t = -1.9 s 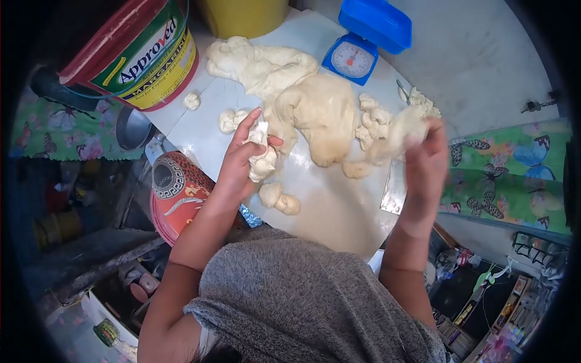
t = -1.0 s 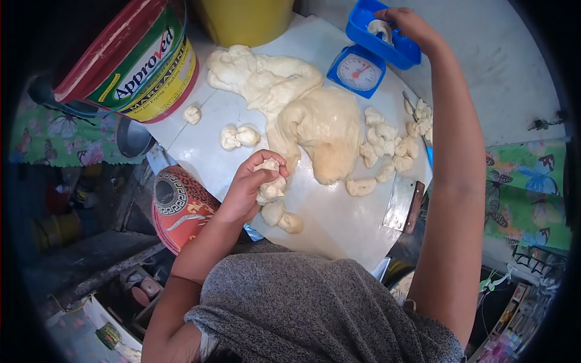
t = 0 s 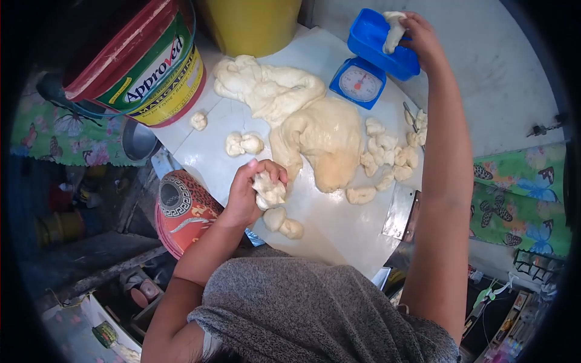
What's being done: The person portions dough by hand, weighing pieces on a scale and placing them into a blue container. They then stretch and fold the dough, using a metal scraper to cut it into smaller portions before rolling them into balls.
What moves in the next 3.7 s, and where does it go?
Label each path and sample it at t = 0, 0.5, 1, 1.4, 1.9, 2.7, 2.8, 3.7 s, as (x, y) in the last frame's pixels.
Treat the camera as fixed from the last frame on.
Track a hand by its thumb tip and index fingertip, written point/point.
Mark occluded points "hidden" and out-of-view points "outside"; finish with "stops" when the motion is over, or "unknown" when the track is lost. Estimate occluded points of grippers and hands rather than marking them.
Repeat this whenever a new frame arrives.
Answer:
kneaded dough lump: (269, 189) (295, 210) (297, 217) (266, 194) (272, 193) (280, 189) (281, 191) (271, 190)
stretchy dough piece: (393, 31) (322, 179) (309, 207) (443, 117) (384, 31) (383, 43) (383, 43) (416, 35)
left hand: (261, 168)/(271, 180) (304, 199)/(314, 172) (315, 216)/(319, 208) (273, 182)/(277, 180) (272, 182)/(284, 177) (278, 184)/(293, 167) (279, 184)/(294, 166) (269, 173)/(285, 164)
right hand: (401, 20)/(395, 15) (338, 183)/(330, 156) (309, 225)/(307, 197) (453, 118)/(448, 103) (391, 19)/(386, 9) (400, 29)/(397, 18) (403, 28)/(400, 16) (430, 32)/(425, 22)

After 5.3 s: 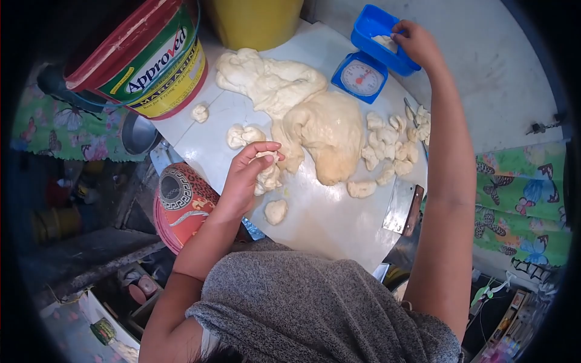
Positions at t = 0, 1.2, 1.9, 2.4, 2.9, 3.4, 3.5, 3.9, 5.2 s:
kneaded dough lump: hidden (269, 175) (255, 171) (262, 172) (267, 172) (279, 182) (279, 180) (275, 184) (273, 182)
small dough ball: (386, 43) (428, 67) hidden hidden hidden hidden hidden hidden hidden
rounded dough piece: (276, 211) (276, 211) (304, 175) (386, 34) (387, 44) stops
right hand: (396, 35)/(397, 30) (433, 63)/(435, 58) (312, 184)/(309, 165) (389, 36)/(393, 30) (390, 34)/(390, 26) (298, 168)/(291, 156) (304, 158)/(297, 146) (298, 180)/(281, 165) (397, 30)/(391, 30)

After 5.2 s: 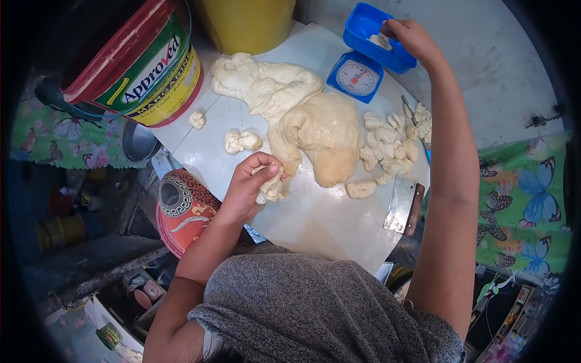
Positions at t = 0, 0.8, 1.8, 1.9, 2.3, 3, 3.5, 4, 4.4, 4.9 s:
kneaded dough lump: (270, 186) (270, 186) (271, 186) (271, 187) (270, 186) (267, 186) (256, 206) (276, 196) (288, 233) (285, 217)
rounded dough piece: (379, 42) (379, 42) (379, 42) (379, 42) (379, 41) (421, 118) (373, 187) (345, 221) (406, 211) (412, 210)
right hand: (390, 27)/(384, 27) (400, 22)/(396, 20) (404, 22)/(400, 14) (402, 23)/(397, 18) (385, 36)/(373, 22) (432, 127)/(440, 112) (345, 228)/(339, 210) (352, 226)/(353, 208) (406, 217)/(417, 192) (408, 208)/(423, 193)

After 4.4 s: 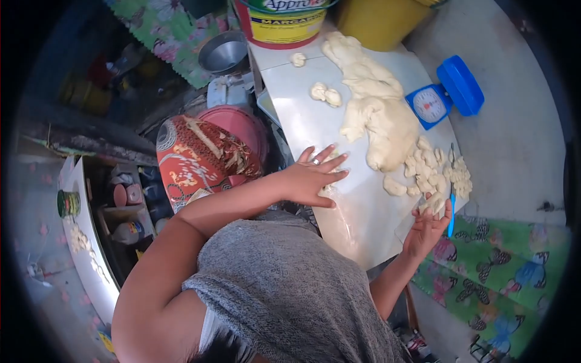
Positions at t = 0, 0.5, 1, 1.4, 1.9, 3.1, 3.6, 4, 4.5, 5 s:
kneaded dough lump: (325, 184) (331, 169) (331, 169) (331, 169) (331, 169) (344, 196) (331, 202) (353, 166) (342, 172) (342, 201)
rounded dough piece: (434, 205) (436, 210) (429, 205) (435, 200) (399, 207) (398, 212) stops
left hand: (322, 196)/(346, 171) (320, 170)/(338, 148) (294, 175)/(304, 156) (279, 181)/(288, 164) (291, 182)/(300, 167) (325, 211)/(338, 183) (323, 213)/(341, 180) (353, 178)/(363, 145) (346, 180)/(352, 144) (324, 204)/(340, 174)
right hand: (431, 211)/(444, 200) (432, 209)/(447, 204) (434, 201)/(435, 195) (440, 204)/(445, 194) (396, 205)/(407, 200) (347, 214)/(355, 192) (328, 212)/(349, 188) (358, 168)/(377, 151) (342, 164)/(362, 144) (389, 221)/(415, 217)

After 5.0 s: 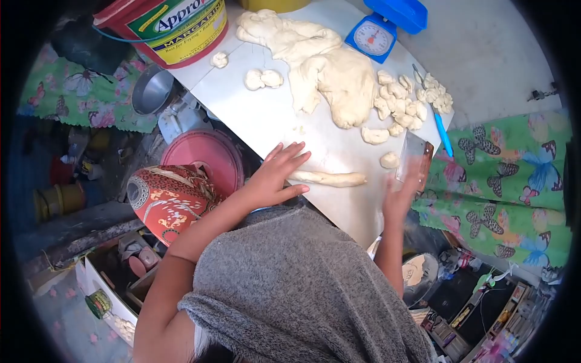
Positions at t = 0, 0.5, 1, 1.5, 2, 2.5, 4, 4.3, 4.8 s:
metal dough scraper with wooden handle: (417, 160) (434, 180) (323, 174) (352, 171) (352, 185) (382, 170) (358, 201) stops
kneaded dough lump: (327, 179) (327, 174) (315, 176) (328, 178) (335, 182) hidden hidden hidden hidden
cut dough piece: hidden hidden hidden hidden hidden (300, 156) (389, 4) stops
left hand: (310, 193)/(311, 154) (310, 176)/(315, 152) (309, 182)/(312, 170) (318, 174)/(313, 149) (327, 188)/(333, 174) (310, 168)/(312, 152) (286, 147)/(284, 132) (286, 144)/(283, 128) (286, 140)/(282, 124)
right hand: (384, 176)/(408, 160) (433, 189)/(445, 177) (336, 191)/(342, 146) (360, 182)/(380, 140) (354, 205)/(369, 164) (384, 184)/(400, 149) outside outside outside

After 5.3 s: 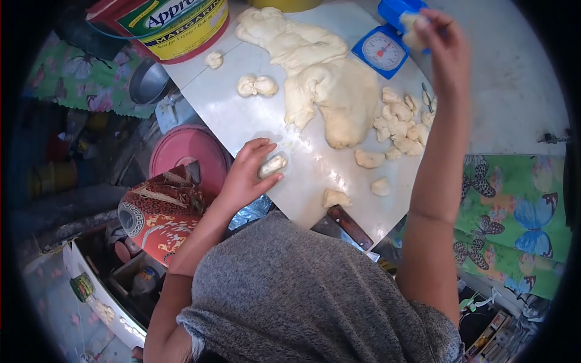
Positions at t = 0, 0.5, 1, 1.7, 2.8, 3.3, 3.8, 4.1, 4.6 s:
cut dough piece: (414, 30) (322, 150) (322, 150) (330, 159) (327, 154) (432, 169) (384, 165) stops
wedge-shaped dough piece: (336, 198) (336, 198) (336, 198) (336, 198) (336, 198) (336, 198) (332, 207) (338, 185) (490, 68)
left hand: (278, 172)/(274, 150) (279, 173)/(276, 152) (279, 171)/(275, 147) (315, 183)/(322, 159) (283, 183)/(291, 169) (275, 176)/(285, 158) (258, 162)/(266, 148) (252, 159)/(260, 146) (258, 162)/(266, 147)
right hand: (414, 28)/(416, 15) (439, 131)/(442, 123) (434, 103)/(435, 98) (343, 175)/(345, 162) (329, 163)/(320, 153) (426, 180)/(438, 161) (342, 207)/(340, 199) (340, 193)/(341, 177) (476, 75)/(491, 63)

